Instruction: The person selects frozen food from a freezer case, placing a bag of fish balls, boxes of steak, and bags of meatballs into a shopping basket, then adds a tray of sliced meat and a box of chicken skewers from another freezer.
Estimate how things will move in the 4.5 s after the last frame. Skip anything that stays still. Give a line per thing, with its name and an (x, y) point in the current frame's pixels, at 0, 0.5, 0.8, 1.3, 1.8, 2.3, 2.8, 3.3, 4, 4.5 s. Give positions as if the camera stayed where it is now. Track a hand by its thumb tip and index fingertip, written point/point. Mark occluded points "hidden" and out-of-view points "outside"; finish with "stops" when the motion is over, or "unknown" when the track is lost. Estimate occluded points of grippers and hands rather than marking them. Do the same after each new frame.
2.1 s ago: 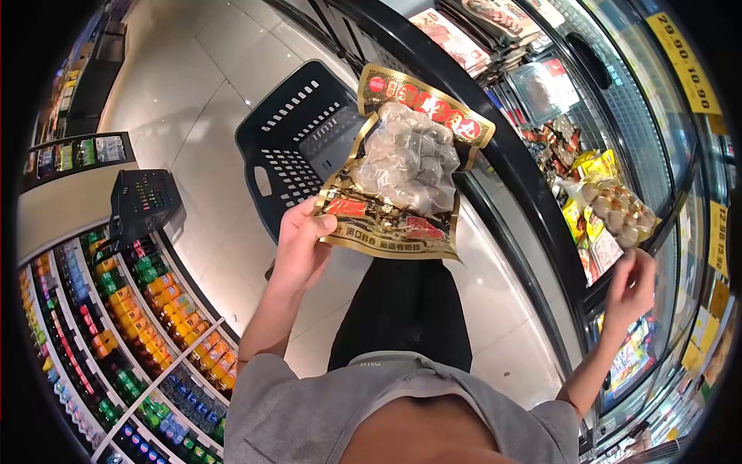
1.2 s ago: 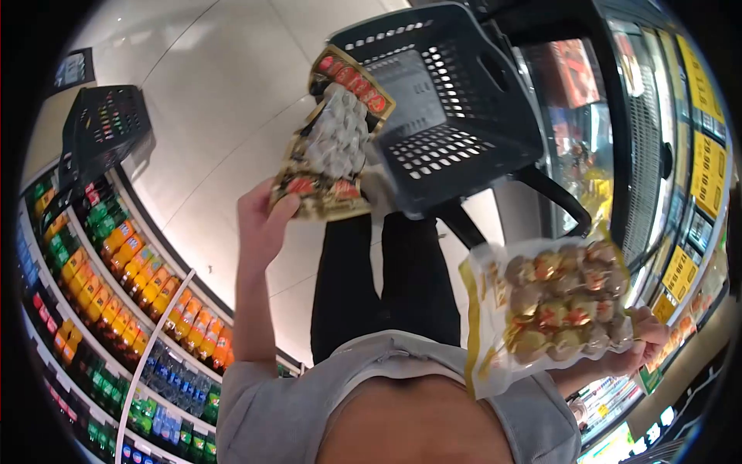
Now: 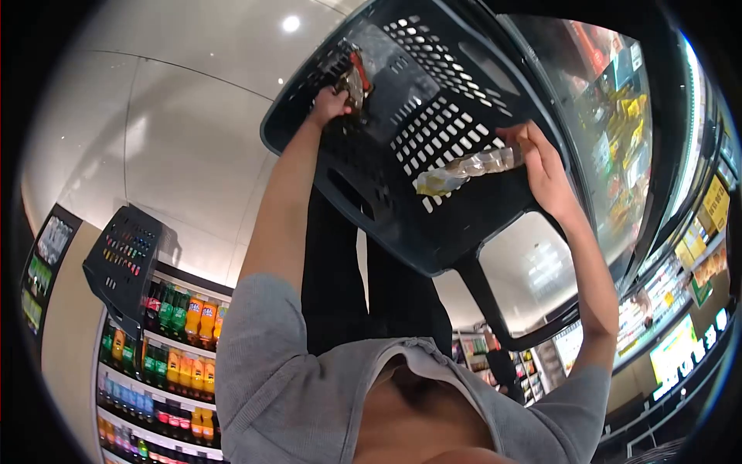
clear and yellow bag of meatballs: (470, 168) (391, 138) (397, 147) (382, 129) (358, 102) (351, 86) stops
left hand: (346, 92)/(344, 97) (336, 95)/(339, 99) (354, 94)/(349, 98) (379, 116)/(369, 125) (346, 102)/(339, 96) (351, 124)/(350, 121) (252, 326)/(264, 320) (421, 404)/(451, 386) (550, 392)/(544, 388) (599, 365)/(594, 358)
right hand: (525, 140)/(518, 146) (451, 112)/(437, 116) (443, 109)/(427, 116) (425, 110)/(414, 108) (370, 119)/(370, 113) (336, 114)/(335, 103) (406, 358)/(405, 355) (465, 395)/(465, 393) (537, 388)/(532, 388) (590, 370)/(586, 371)

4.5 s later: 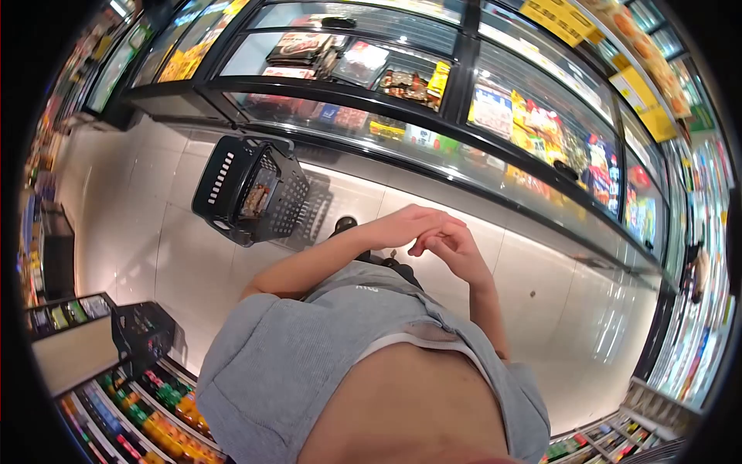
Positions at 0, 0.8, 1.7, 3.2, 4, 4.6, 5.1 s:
left hand: (441, 218)/(453, 232) (318, 46)/(322, 51) (340, 74)/(337, 80) (380, 94)/(384, 98) (334, 69)/(336, 74) (347, 96)/(342, 100) (344, 99)/(341, 95)
right hand: (430, 238)/(422, 246) (379, 39)/(375, 41) (395, 97)/(398, 98) (377, 102)/(384, 103) (386, 108)/(389, 109) (387, 118)/(391, 119) (366, 105)/(372, 109)

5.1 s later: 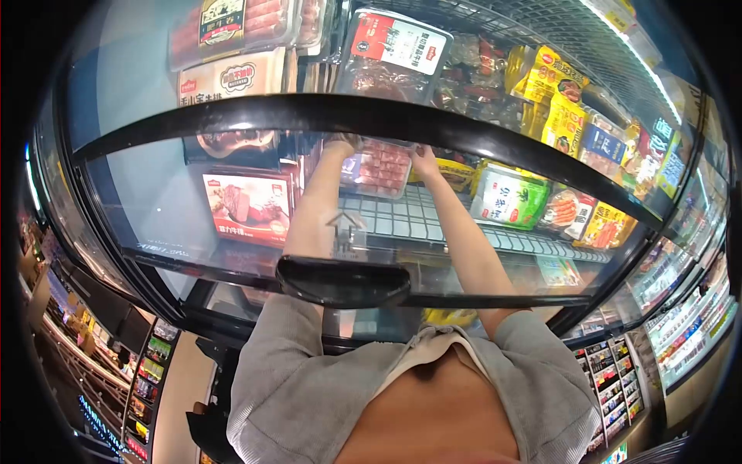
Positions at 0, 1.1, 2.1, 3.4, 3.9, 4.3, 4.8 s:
tray of sliced meat with blue label: (373, 167) (406, 358) (319, 404) (324, 246) stops
left hand: (362, 129)/(353, 113) (369, 422)/(367, 418) (309, 450)/(303, 433) (326, 269)/(332, 268) (305, 385)/(297, 381) (390, 437)/(393, 442) (472, 433)/(475, 436)
right hand: (407, 147)/(415, 139) (480, 387)/(501, 371) (358, 440)/(346, 422) (308, 351)/(303, 345) (273, 374)/(273, 365) (379, 396)/(354, 383) (512, 356)/(473, 354)

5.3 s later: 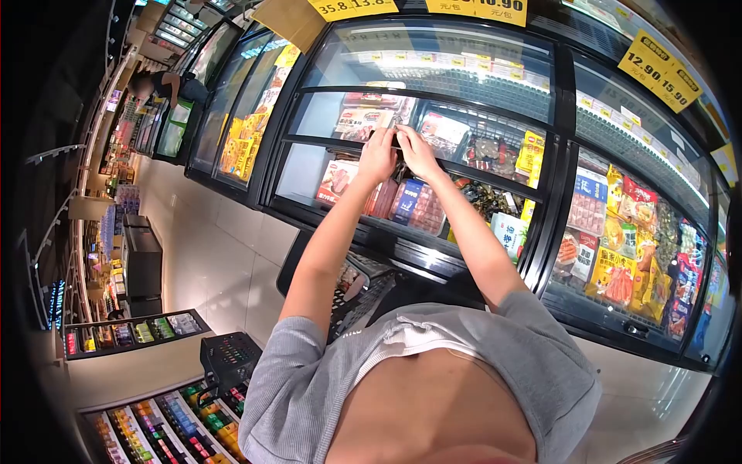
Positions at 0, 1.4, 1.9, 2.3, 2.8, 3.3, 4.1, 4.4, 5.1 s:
dark gray wheeled shopping basket: (336, 284) (336, 284) (331, 284) (349, 299) (375, 322) (386, 336) (378, 331) (390, 324) (390, 324)
sliding glass freezer lid with black handle: (415, 122) (404, 159) stops
sliding glass freezer lid with black handle: (632, 244) (632, 244) (632, 244) (632, 244) (632, 244) (632, 244) (632, 244) (632, 244) (638, 268)
left hand: (393, 149)/(393, 130) (334, 344)/(322, 323) (336, 344)/(331, 336) (390, 378)/(380, 374) (404, 405)/(398, 395) (418, 422)/(416, 416) (399, 412)/(390, 403) (483, 413)/(474, 406) (629, 340)/(636, 327)
right hand: (399, 135)/(401, 126) (332, 313)/(328, 297) (339, 321)/(340, 318) (387, 371)/(393, 347) (399, 384)/(404, 365) (421, 393)/(432, 370) (492, 385)/(497, 382) (583, 415)/(580, 410) (633, 358)/(643, 344)

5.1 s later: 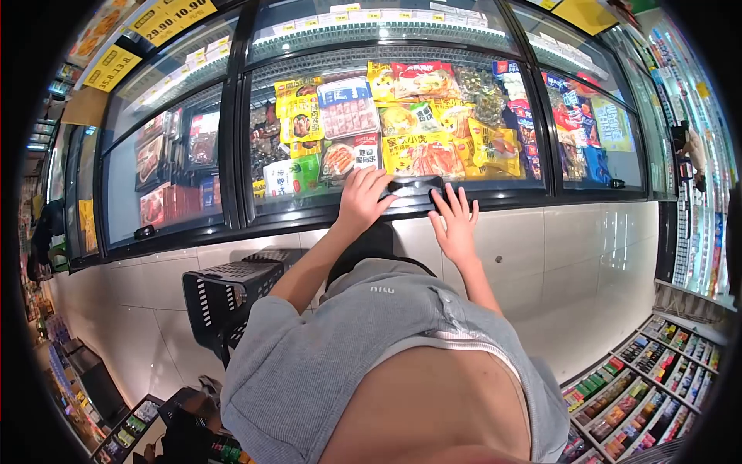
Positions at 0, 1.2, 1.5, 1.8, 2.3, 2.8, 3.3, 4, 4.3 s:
sliding glass freezer lid with black handle: (388, 125) (401, 73) (405, 66) (393, 62) stops
left hand: (395, 198)/(391, 179) (385, 77)/(377, 65) (440, 118)/(452, 90) (468, 169)/(473, 149) (459, 180)/(469, 165) (463, 186)/(474, 169) (463, 186)/(471, 166) (463, 181)/(472, 167) (471, 183)/(479, 168)
right hand: (432, 216)/(436, 194) (425, 112)/(421, 78) (435, 102)/(436, 82) (435, 160)/(430, 149) (442, 166)/(439, 157) (434, 161)/(433, 157) (438, 164)/(436, 157) (435, 164)/(432, 158) (441, 163)/(438, 156)

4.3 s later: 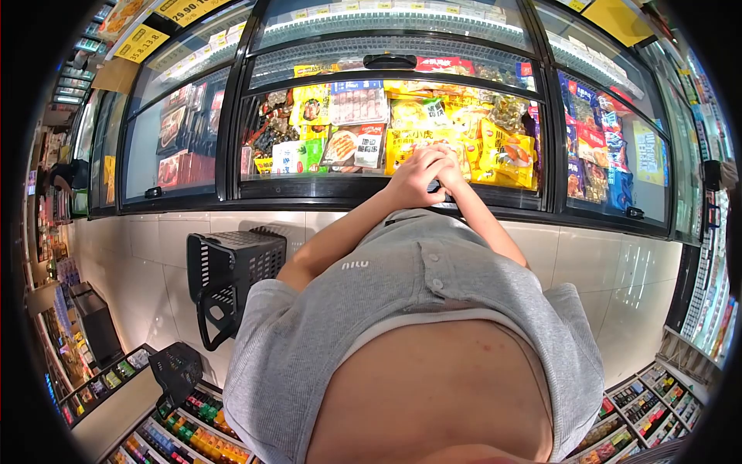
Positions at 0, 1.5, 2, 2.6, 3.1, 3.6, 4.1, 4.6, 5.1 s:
left hand: (443, 183)/(451, 166) (429, 185)/(441, 169) (429, 181)/(441, 169) (438, 178)/(445, 163) (416, 161)/(418, 152) (444, 195)/(445, 150) (367, 148)/(359, 134) (314, 142)/(304, 142) (334, 152)/(328, 156)
right hand: (425, 159)/(423, 152) (417, 165)/(414, 158) (424, 163)/(421, 156) (424, 159)/(421, 149) (450, 137)/(438, 142) (431, 148)/(425, 150) (417, 160)/(420, 164) (399, 162)/(405, 160) (380, 150)/(387, 148)

